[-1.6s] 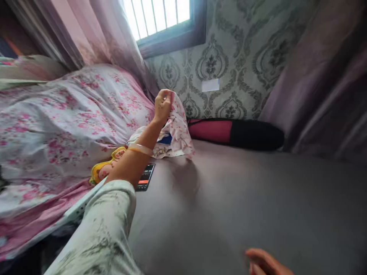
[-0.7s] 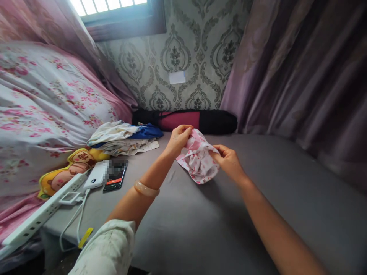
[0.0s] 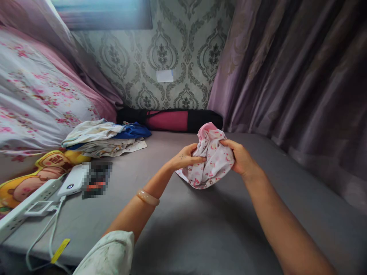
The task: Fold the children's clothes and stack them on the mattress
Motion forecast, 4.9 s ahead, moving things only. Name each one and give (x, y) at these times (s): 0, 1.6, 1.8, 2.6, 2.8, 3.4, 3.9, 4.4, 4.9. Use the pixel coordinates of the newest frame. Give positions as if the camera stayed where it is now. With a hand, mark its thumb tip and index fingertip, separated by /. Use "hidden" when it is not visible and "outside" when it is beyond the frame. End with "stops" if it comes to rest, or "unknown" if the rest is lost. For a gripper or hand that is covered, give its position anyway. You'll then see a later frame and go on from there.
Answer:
pink and white patterned child's long-sleeve shirt: (210, 159) (196, 204) (193, 201) (193, 173) (190, 164) (202, 161) (201, 137) (198, 130) (202, 127)
right hand: (218, 142)/(211, 142) (189, 163)/(179, 159) (186, 163)/(182, 164) (198, 137)/(198, 136) (208, 130)/(208, 129) (236, 122)/(236, 124) (234, 108)/(234, 111) (228, 98)/(227, 103) (233, 94)/(232, 98)

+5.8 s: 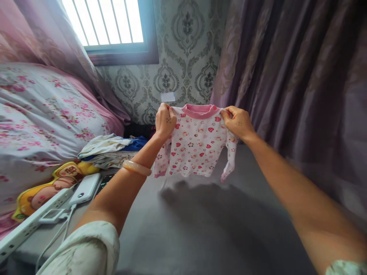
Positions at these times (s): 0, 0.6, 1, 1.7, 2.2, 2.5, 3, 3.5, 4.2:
pink and white patterned child's long-sleeve shirt: (197, 143) (200, 157) (196, 212) (194, 203) (193, 192) (192, 194) (192, 194) (194, 190) (197, 189)
left hand: (172, 110)/(172, 111) (154, 117)/(154, 112) (172, 150)/(172, 152) (178, 161)/(177, 162) (178, 156)/(177, 157) (181, 158)/(179, 159) (185, 157)/(183, 158) (192, 158)/(192, 157) (211, 167)/(212, 164)
right hand: (219, 110)/(220, 115) (252, 121)/(245, 116) (219, 154)/(220, 157) (209, 164)/(209, 165) (206, 158)/(206, 160) (204, 159)/(204, 158) (200, 158)/(201, 159) (225, 164)/(227, 168) (242, 181)/(238, 175)

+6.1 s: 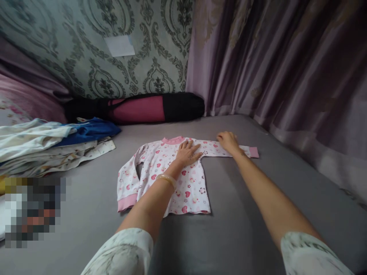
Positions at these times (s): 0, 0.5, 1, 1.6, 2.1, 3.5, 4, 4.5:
pink and white patterned child's long-sleeve shirt: (179, 174) (178, 173) (179, 173) (179, 173) (179, 173) (171, 176) (169, 173) (171, 172)
left hand: (202, 154)/(200, 145) (202, 153)/(201, 145) (202, 153)/(197, 143) (202, 154)/(197, 144) (203, 154)/(197, 144) (129, 209)/(135, 199) (85, 179)/(93, 177) (77, 162)/(81, 157)
right hand: (219, 138)/(218, 138) (200, 140)/(199, 140) (203, 140)/(202, 139) (211, 147)/(212, 141) (224, 148)/(225, 144) (155, 150)/(155, 145) (148, 147)/(148, 144) (142, 152)/(144, 145)

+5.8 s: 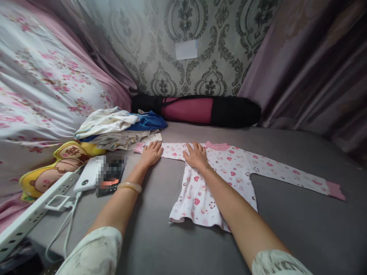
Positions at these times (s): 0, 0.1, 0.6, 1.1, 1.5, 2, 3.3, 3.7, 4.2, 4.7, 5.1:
left hand: (163, 149)/(162, 144) (161, 149)/(161, 144) (161, 166)/(159, 167) (179, 201)/(170, 207) (186, 206)/(178, 209) (175, 203)/(167, 196) (216, 229)/(224, 222) (216, 233)/(224, 226) (224, 249)/(228, 246) (181, 164)/(180, 168) (188, 161)/(183, 163)
right hand: (185, 152)/(187, 144) (185, 152)/(187, 144) (232, 158)/(227, 156) (253, 215)/(261, 227) (253, 218)/(262, 228) (257, 221)/(261, 220) (231, 194)/(228, 177) (239, 231)/(227, 207) (247, 272)/(225, 245) (194, 203)/(192, 206) (164, 215)/(169, 207)

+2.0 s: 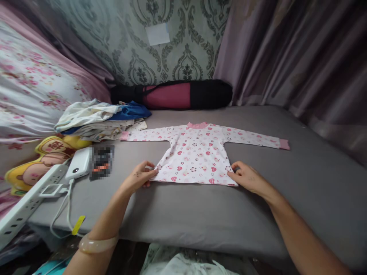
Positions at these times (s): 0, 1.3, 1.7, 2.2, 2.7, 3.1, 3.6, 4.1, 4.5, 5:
left hand: (162, 169)/(155, 168) (196, 182)/(203, 177) (195, 183)/(202, 180) (198, 188)/(203, 188) (166, 142)/(166, 147) (173, 141)/(169, 143) (170, 139)/(170, 139) (168, 140)/(172, 137) (173, 142)/(176, 139) (182, 149)/(180, 142)
right hand: (227, 172)/(231, 172) (209, 158)/(207, 147) (213, 180)/(205, 167) (217, 200)/(202, 189) (177, 165)/(175, 169) (154, 180)/(158, 175) (160, 171)/(161, 173) (155, 183)/(155, 182) (179, 150)/(176, 148) (183, 153)/(184, 144)

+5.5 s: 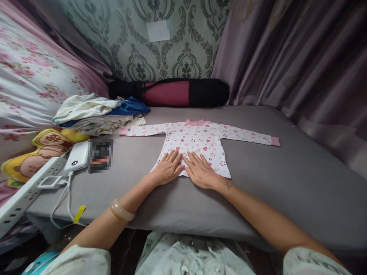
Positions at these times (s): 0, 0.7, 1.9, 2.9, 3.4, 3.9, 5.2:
left hand: (183, 167)/(182, 155) (189, 163)/(187, 151) (187, 154)/(181, 145) (187, 152)/(179, 142) (187, 153)/(178, 142) (186, 153)/(178, 142) (196, 137)/(191, 139)
right hand: (186, 168)/(183, 157) (202, 151)/(201, 145) (200, 126)/(204, 121) (178, 126)/(182, 121) (181, 125)/(187, 120) (202, 121)/(208, 118) (269, 138)/(279, 139)

